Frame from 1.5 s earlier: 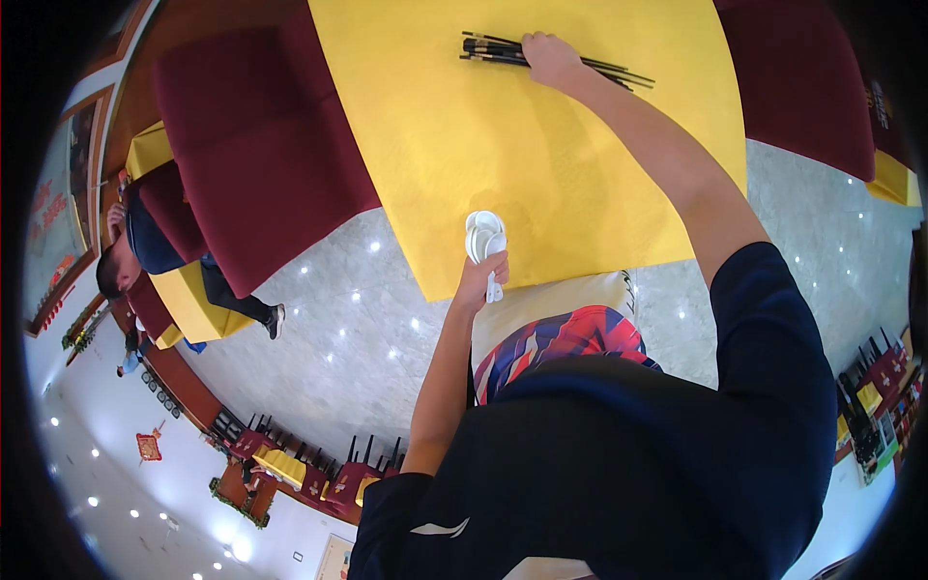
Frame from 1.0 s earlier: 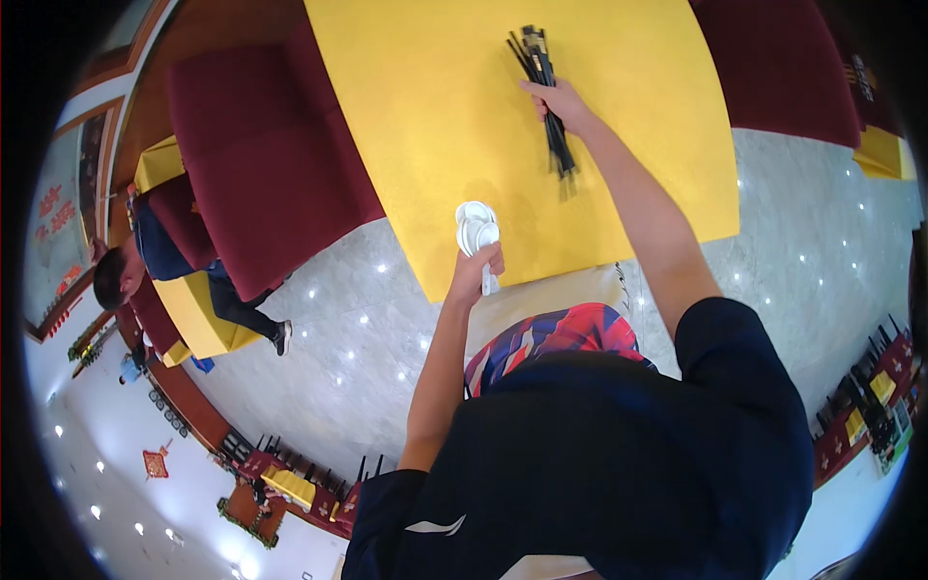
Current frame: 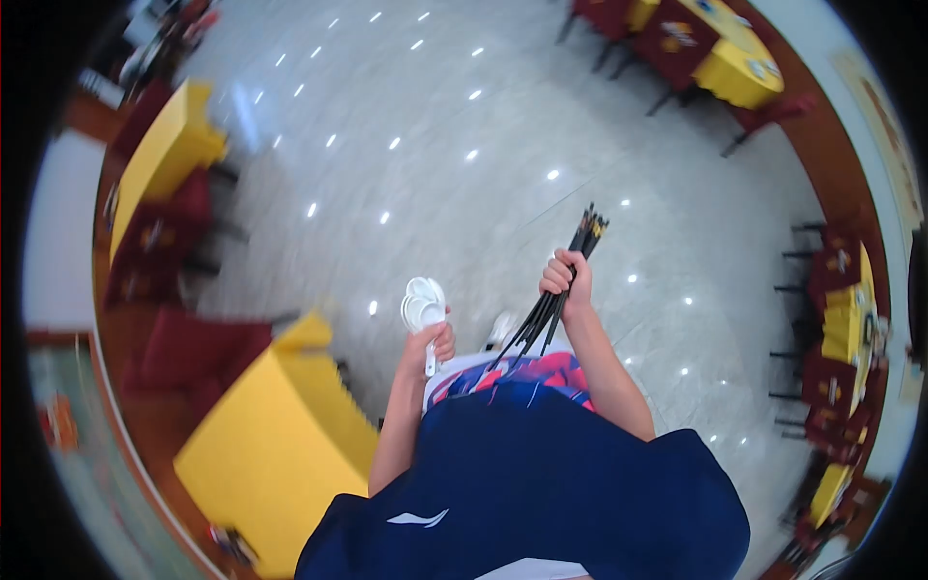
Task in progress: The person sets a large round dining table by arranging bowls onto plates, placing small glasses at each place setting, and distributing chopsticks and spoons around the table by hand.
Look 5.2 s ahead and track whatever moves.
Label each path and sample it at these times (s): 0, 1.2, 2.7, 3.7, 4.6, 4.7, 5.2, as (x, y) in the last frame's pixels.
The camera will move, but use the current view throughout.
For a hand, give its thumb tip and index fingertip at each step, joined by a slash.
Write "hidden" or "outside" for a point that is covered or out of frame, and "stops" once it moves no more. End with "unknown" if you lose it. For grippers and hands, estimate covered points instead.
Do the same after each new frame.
bundle of black chopsticks: (560, 283) (749, 116) (701, 18) stops
stack of white spoons: (425, 312) (691, 43) (699, 19) (711, 24) stops
left hand: (440, 325)/(450, 311) (696, 50)/(696, 53) (707, 23)/(704, 24) (717, 27)/(714, 29) stops
right hand: (566, 250)/(572, 267) (765, 107)/(762, 111) (698, 15)/(696, 10) (729, 33)/(729, 35) (741, 36)/(741, 35) (740, 37)/(740, 35) (721, 26)/(720, 31)

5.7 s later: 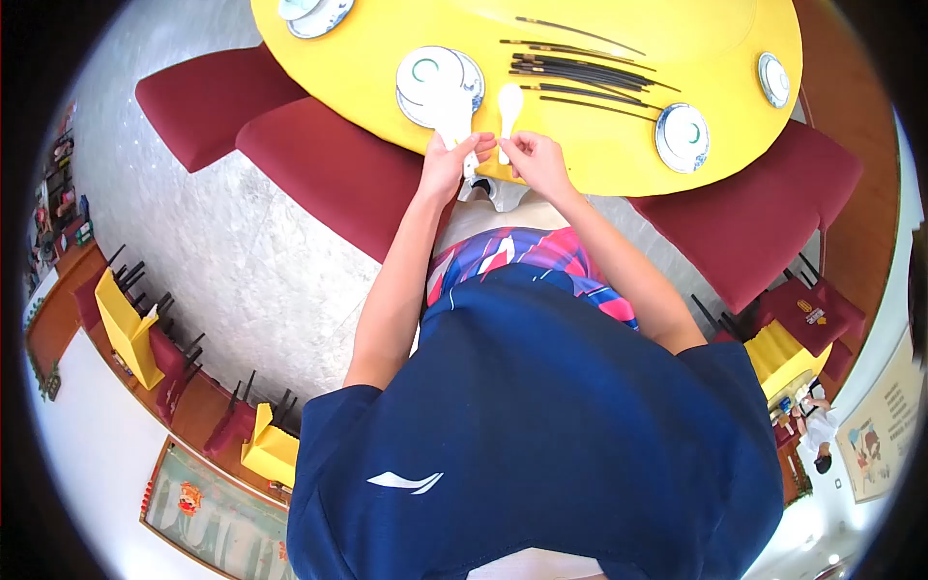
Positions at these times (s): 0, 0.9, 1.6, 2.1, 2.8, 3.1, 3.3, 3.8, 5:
stack of white spoons: (454, 123) (409, 125) (398, 123) (228, 131) (163, 97) (144, 62) (145, 42) (155, 17) hidden
white ceramic spoon: (509, 113) (442, 97) stops
white ceramic spoon: hidden hidden hidden (329, 36) outside (305, 6) (297, 10) stops
left hand: (475, 133)/(476, 126) (412, 137)/(429, 130) (395, 136)/(405, 136) (236, 145)/(244, 140) (159, 110)/(171, 105) (141, 71)/(152, 64) (141, 52)/(152, 46) (147, 33)/(152, 31) unknown
right hand: (500, 144)/(507, 157) (438, 106)/(454, 111) (408, 138)/(408, 154) (313, 48)/(316, 57) (298, 13)/(312, 2) (281, 21)/(297, 6) (274, 23)/(291, 11) (153, 22)/(164, 24) unknown

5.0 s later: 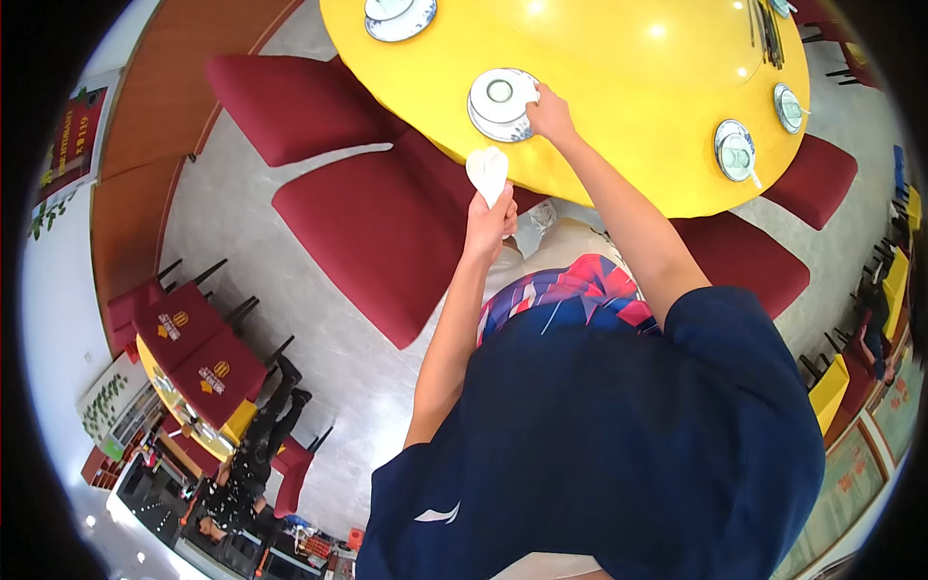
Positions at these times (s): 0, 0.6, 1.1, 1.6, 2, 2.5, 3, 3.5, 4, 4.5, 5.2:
stack of white spoons: (487, 177) (456, 128) (486, 116) (412, 114) (397, 173) (392, 174) (470, 156) (685, 345) (753, 414) (821, 357) (882, 229)
white ceramic spoon: (528, 99) (515, 112) (504, 111) (494, 110) stops
white ceramic spoon: hidden hidden hidden (438, 11) (415, 3) (398, 7) stops
white ceramic spoon: hidden hidden hidden hidden hidden hidden hidden (709, 376) (764, 438) (836, 374) (896, 239)
left hand: (511, 185)/(513, 188) (465, 138)/(479, 135) (495, 120)/(509, 121) (427, 116)/(442, 117) (410, 173)/(424, 173) (404, 176)/(419, 175) (472, 173)/(487, 183) (682, 354)/(677, 360) (749, 420)/(740, 424) (820, 353)/(813, 368) (884, 233)/(879, 239)
right hand: (532, 102)/(534, 90) (505, 116)/(517, 92) (504, 117)/(507, 116) outside/(443, 4) outside (392, 14)/outside (488, 102)/(493, 87) (689, 342)/(684, 338) (750, 408)/(741, 405) (821, 357)/(815, 351) (879, 233)/(876, 231)

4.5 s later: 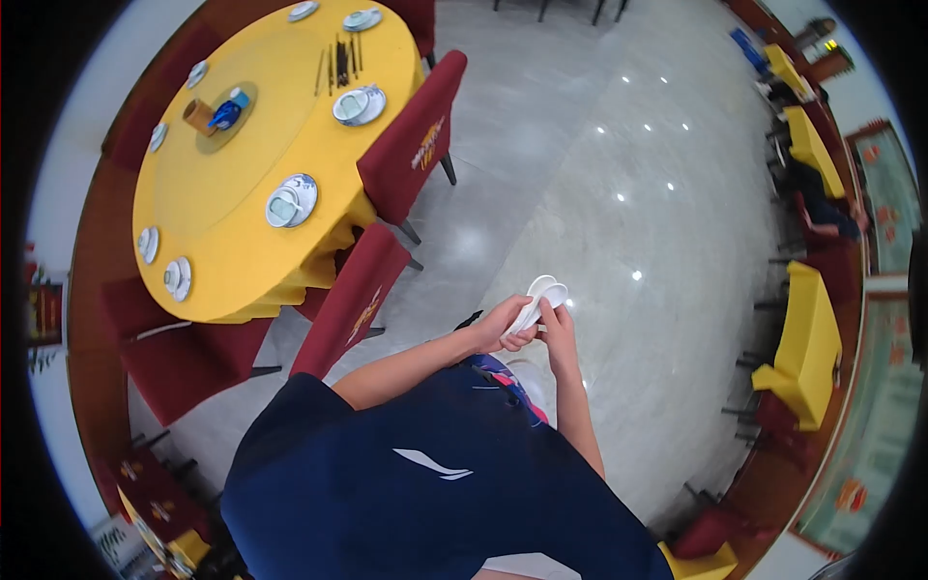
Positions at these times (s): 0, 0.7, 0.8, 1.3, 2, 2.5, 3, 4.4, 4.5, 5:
stack of white spoons: (538, 299) (599, 56) (583, 32) outside outside outside outside outside outside (248, 2)
white ceramic spoon: (552, 299) (607, 64) (593, 38) outside outside outside stops
white ceramic spoon: hidden hidden hidden hidden hidden hidden hidden (237, 2) (227, 18) (190, 65)
left hand: (529, 294)/(532, 328) (601, 57)/(607, 70) (585, 32)/(593, 44) outside outside outside outside outside outside outside/(248, 1)
right hand: (546, 300)/(535, 300) (602, 66)/(598, 71) (590, 38)/(586, 43) outside outside outside (308, 3)/(303, 5) outside (230, 3)/(230, 5) (192, 48)/(191, 52)

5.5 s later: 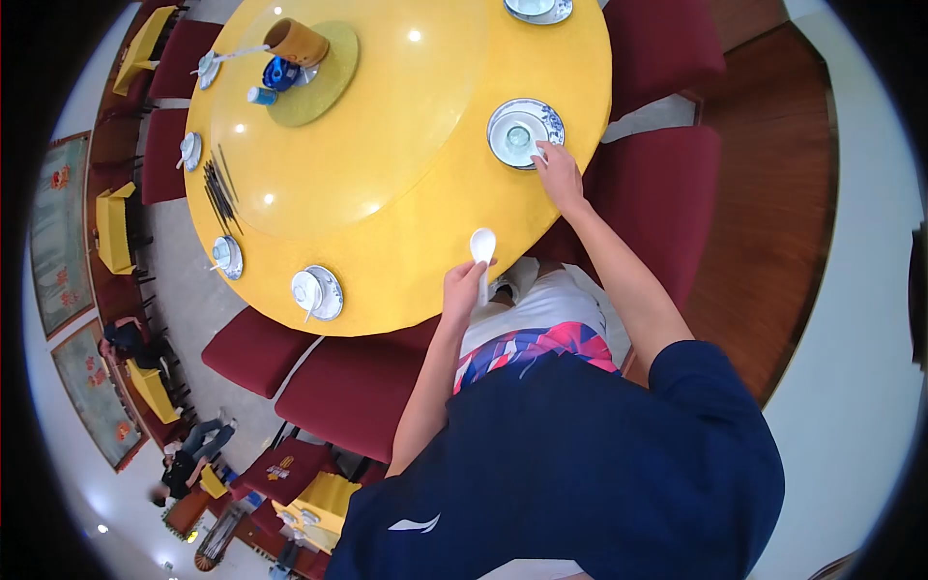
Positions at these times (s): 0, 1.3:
stack of white spoons: (483, 251) outside
left hand: (484, 262)/(493, 262) (427, 380)/(425, 375)
right hand: (536, 156)/(541, 145) outside

